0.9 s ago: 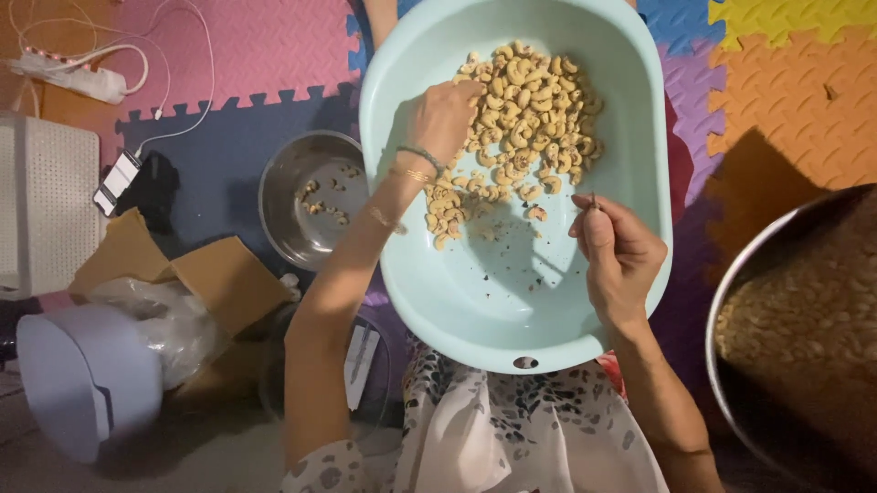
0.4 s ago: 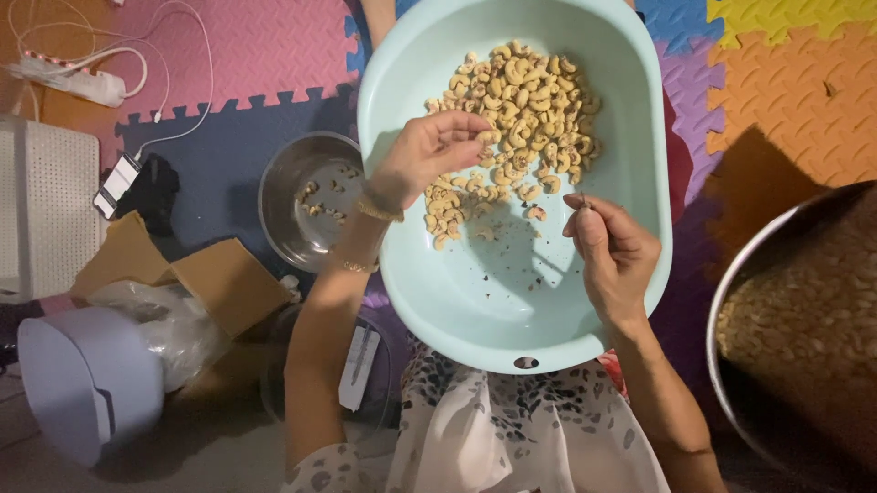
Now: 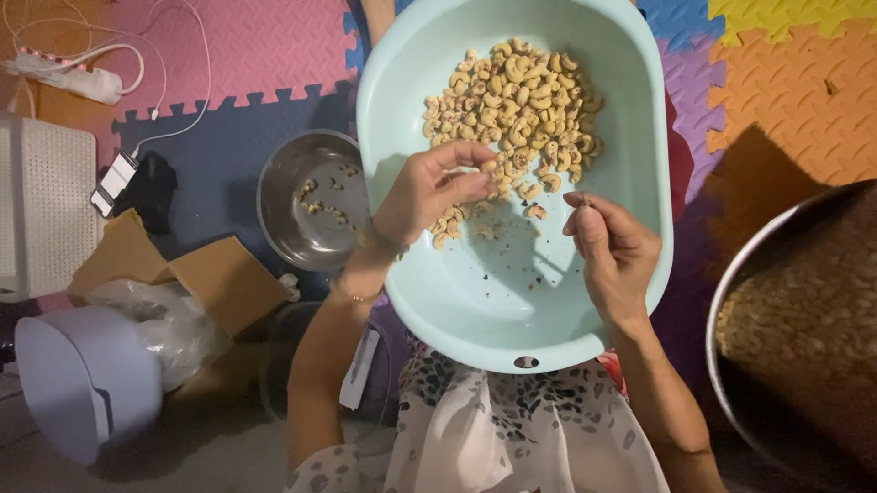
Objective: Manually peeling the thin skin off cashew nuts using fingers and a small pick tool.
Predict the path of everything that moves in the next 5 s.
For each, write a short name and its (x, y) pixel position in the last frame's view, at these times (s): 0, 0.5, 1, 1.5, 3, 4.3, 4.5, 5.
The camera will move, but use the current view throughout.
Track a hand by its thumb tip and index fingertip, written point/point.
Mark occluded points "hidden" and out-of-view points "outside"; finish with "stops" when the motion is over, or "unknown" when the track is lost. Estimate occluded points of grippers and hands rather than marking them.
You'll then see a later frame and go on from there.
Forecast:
cashew nut: (489, 166) (523, 209) (513, 220) (504, 223) (500, 227) (496, 226) stops
small black-handled pick tool: (588, 216) (571, 228) (563, 237) (571, 256) (577, 251) (576, 249) (583, 249) (573, 249)
left hand: (482, 177)/(495, 160) (510, 225)/(517, 210) (505, 236)/(514, 204) (494, 236)/(505, 206) (491, 246)/(501, 213) (496, 241)/(500, 208) (495, 242)/(497, 210) (489, 239)/(494, 206)
right hand: (586, 209)/(568, 198) (538, 222)/(538, 200) (535, 235)/(525, 219) (530, 249)/(516, 237) (524, 242)/(516, 230) (521, 234)/(509, 228) (528, 232)/(516, 226) (521, 235)/(508, 227)

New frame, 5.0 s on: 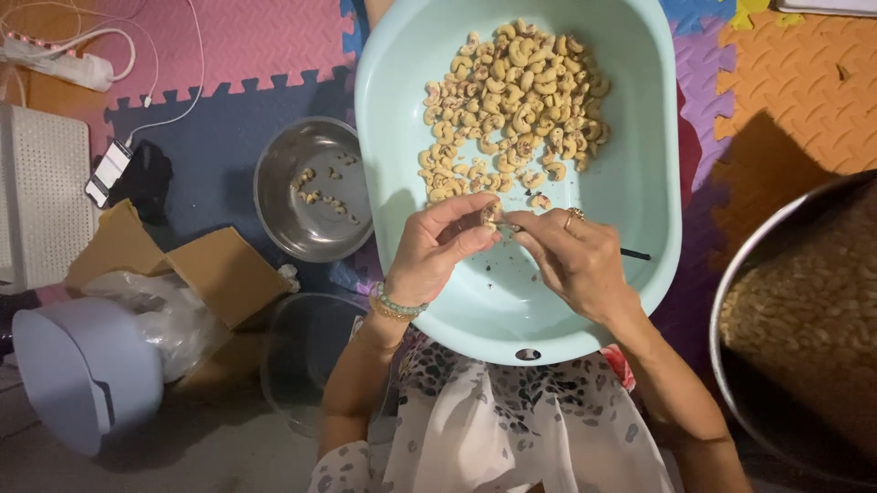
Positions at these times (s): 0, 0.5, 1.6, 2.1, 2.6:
cashew nut: (491, 216) (492, 219) (490, 220) (505, 227) (489, 220)
left hand: (489, 232)/(493, 198) (491, 235)/(495, 206) (490, 239)/(488, 210) (503, 242)/(504, 217) (483, 244)/(485, 210)
right hand: (521, 228)/(508, 219) (529, 225)/(517, 217) (529, 220)/(527, 207) (521, 220)/(517, 210) (515, 244)/(512, 227)

